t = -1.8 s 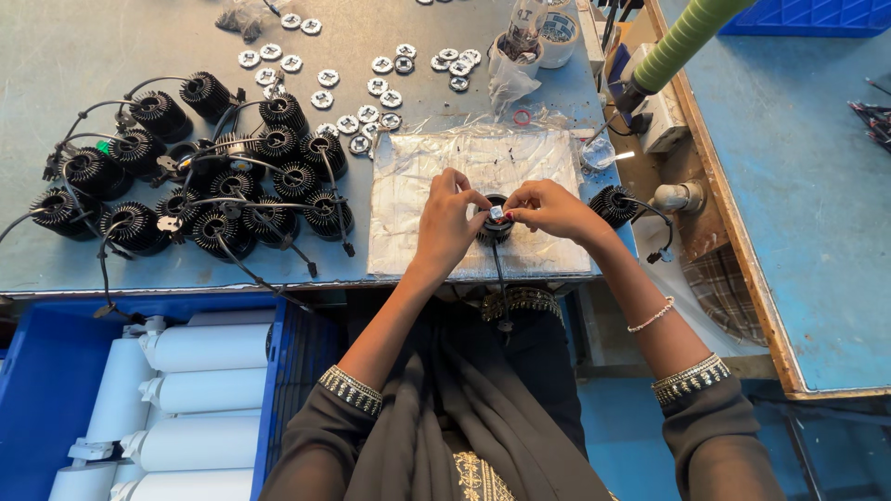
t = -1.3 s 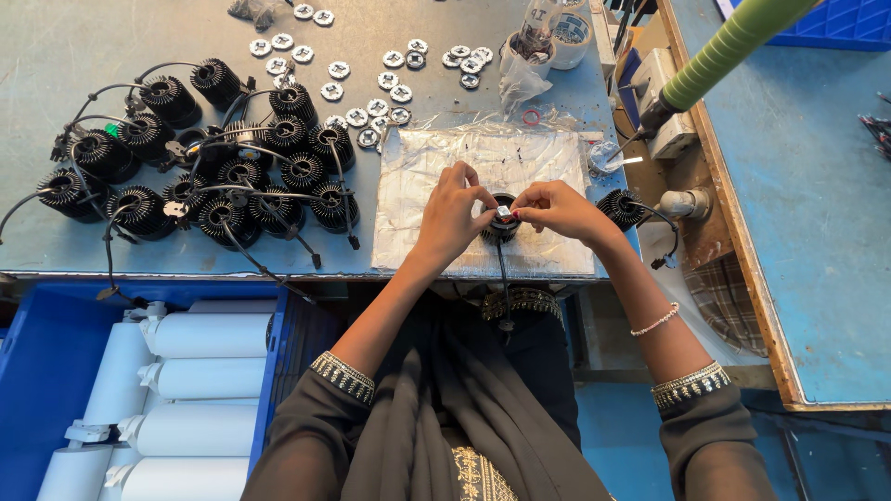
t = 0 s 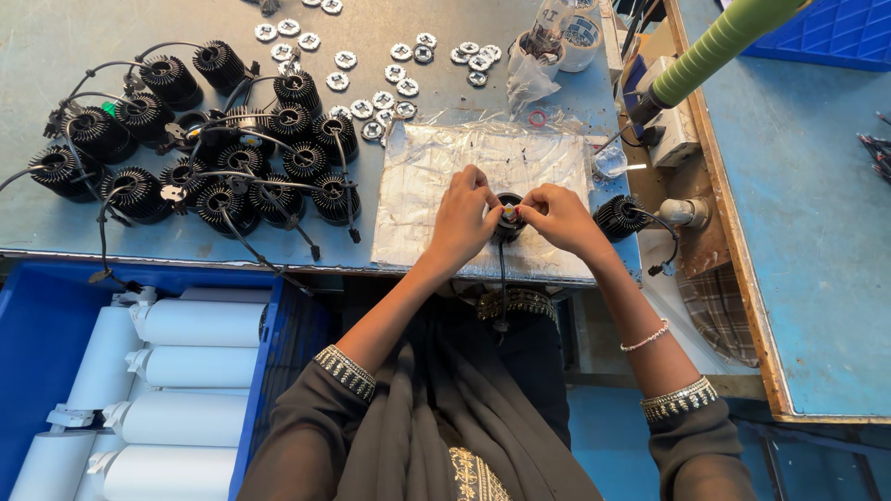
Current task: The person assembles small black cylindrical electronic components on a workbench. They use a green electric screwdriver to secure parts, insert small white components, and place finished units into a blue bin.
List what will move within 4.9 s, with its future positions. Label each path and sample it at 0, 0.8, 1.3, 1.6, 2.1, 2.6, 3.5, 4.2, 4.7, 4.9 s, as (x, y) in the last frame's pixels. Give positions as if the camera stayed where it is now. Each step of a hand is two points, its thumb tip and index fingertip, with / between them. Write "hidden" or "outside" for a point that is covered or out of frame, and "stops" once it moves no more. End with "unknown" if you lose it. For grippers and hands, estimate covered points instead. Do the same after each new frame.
black cylindrical LED housing with cable: (508, 218) (509, 219) (510, 219) (511, 230) (557, 322) (562, 336) (495, 272) stops
left hand: (502, 211)/(494, 212) (508, 244)/(511, 210) (514, 250)/(506, 217) (521, 259)/(511, 224) (555, 369)/(546, 309) (554, 398)/(544, 326) (497, 301)/(490, 271) stops
right hand: (518, 211)/(523, 214) (524, 211)/(532, 214) (546, 211)/(550, 211) (521, 268)/(520, 250) (557, 368)/(555, 325) (560, 375)/(574, 333) (507, 297)/(507, 273) stops

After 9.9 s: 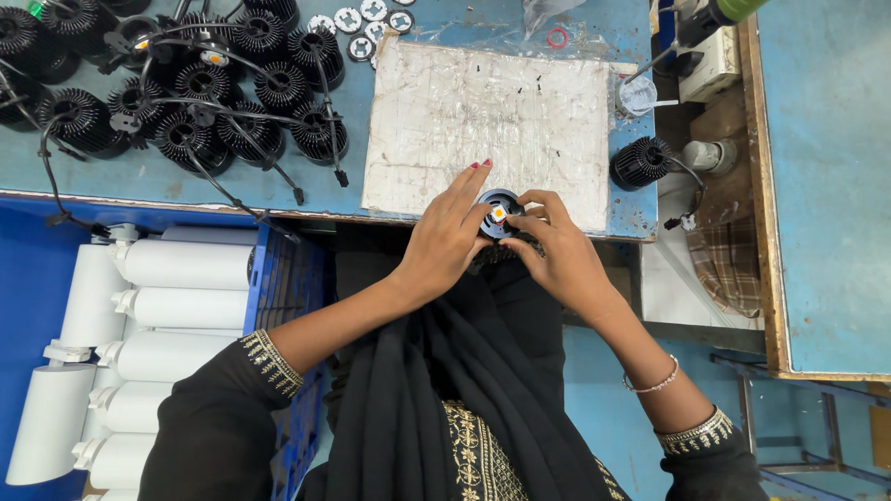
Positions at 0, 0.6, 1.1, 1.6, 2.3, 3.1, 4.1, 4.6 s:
black cylindrical LED housing with cable: (498, 214) (500, 212) (500, 211) (501, 210) (494, 190) (488, 188) (487, 191) (492, 203)
small white round LED holder: hidden hidden hidden outside outside outside (440, 20) (488, 188)
left hand: (490, 242)/(486, 210) (486, 242)/(490, 205) (494, 250)/(494, 208) (472, 223)/(477, 184) (395, 179)/(407, 134) (492, 220)/(483, 159) (490, 226)/(477, 167) (499, 239)/(478, 178)
right hand: (504, 247)/(510, 221) (504, 243)/(514, 219) (504, 241)/(512, 216) (495, 238)/(515, 211) (490, 211)/(512, 187) (510, 189)/(512, 162) (442, 36)/(460, 16) (503, 214)/(507, 181)

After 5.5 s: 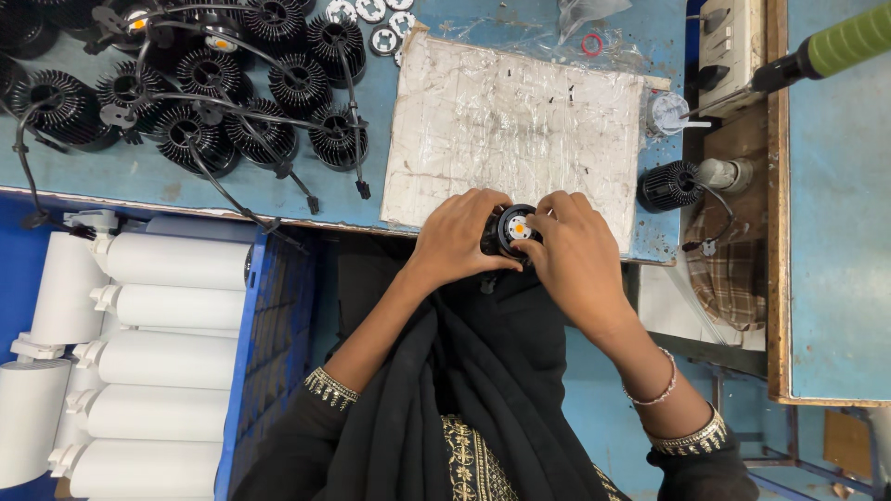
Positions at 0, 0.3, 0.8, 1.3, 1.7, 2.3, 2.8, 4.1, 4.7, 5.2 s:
tiny black screw: (571, 99) (571, 99) (571, 99) (571, 99) (571, 99) (571, 99) (571, 99) (571, 99) (582, 94) (545, 238)
left hand: (521, 266)/(505, 202) (519, 267)/(508, 212) (514, 265)/(507, 229) (509, 265)/(513, 232) (503, 265)/(524, 230) (502, 267)/(520, 231) (501, 269)/(512, 250) (502, 268)/(521, 240) (507, 265)/(523, 238) (508, 264)/(526, 234)
right hand: (518, 248)/(528, 224) (517, 247)/(529, 228) (523, 249)/(534, 226) (523, 245)/(536, 237) (521, 246)/(537, 234) (508, 269)/(540, 212) (511, 269)/(524, 217) (559, 210)/(543, 186) (572, 93)/(578, 97) (546, 247)/(548, 235)

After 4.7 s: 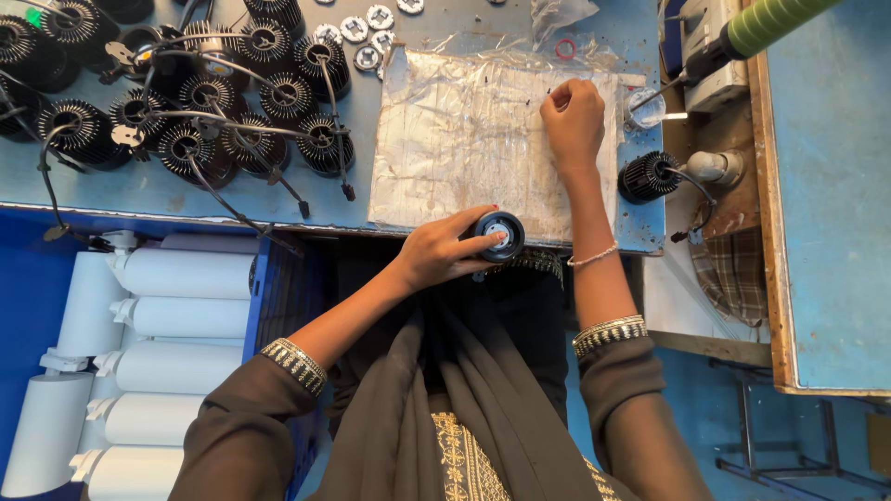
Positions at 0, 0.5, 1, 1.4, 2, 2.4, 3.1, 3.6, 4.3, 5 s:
green electric screwdriver: (759, 26) (759, 26) (759, 26) (759, 26) (749, 33) (711, 153) (663, 191) (640, 206) (605, 206) (632, 189)
tiny black screw: (558, 100) (517, 233) hidden hidden hidden hidden hidden hidden hidden hidden
right hand: (549, 100)/(554, 103) (520, 242)/(521, 229) (512, 238)/(513, 229) (532, 225)/(534, 195) (824, 18)/(790, 10) (884, 143)/(760, 112) (830, 251)/(678, 182) (770, 271)/(647, 175) (721, 278)/(629, 172) (744, 257)/(631, 167)

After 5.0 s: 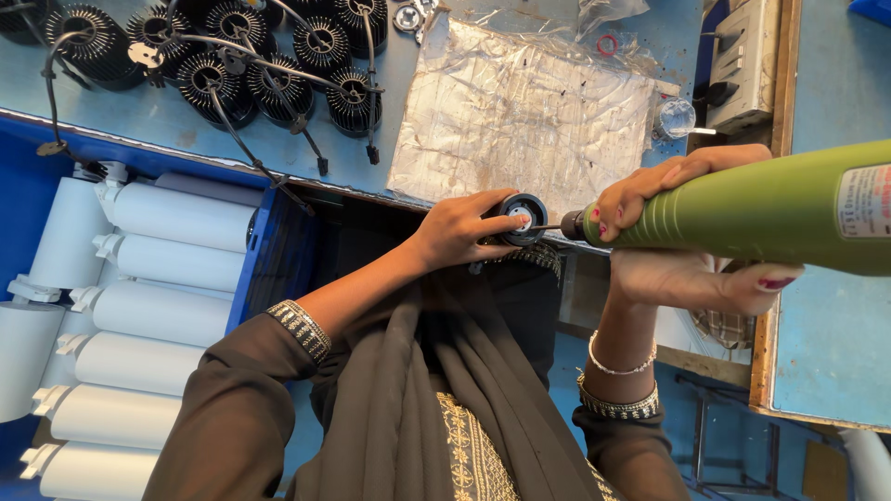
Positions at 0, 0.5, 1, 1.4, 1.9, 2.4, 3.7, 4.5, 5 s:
green electric screwdriver: (759, 210) (765, 209) (769, 195) (774, 199) (769, 198) (768, 191) (768, 182) (778, 163) (769, 148)
right hand: (801, 294)/(684, 185) (803, 290)/(688, 186) (787, 257)/(671, 176) (797, 276)/(678, 178) (796, 273)/(688, 178) (801, 264)/(677, 182) (788, 257)/(662, 179) (789, 245)/(675, 162) (759, 217)/(663, 143)

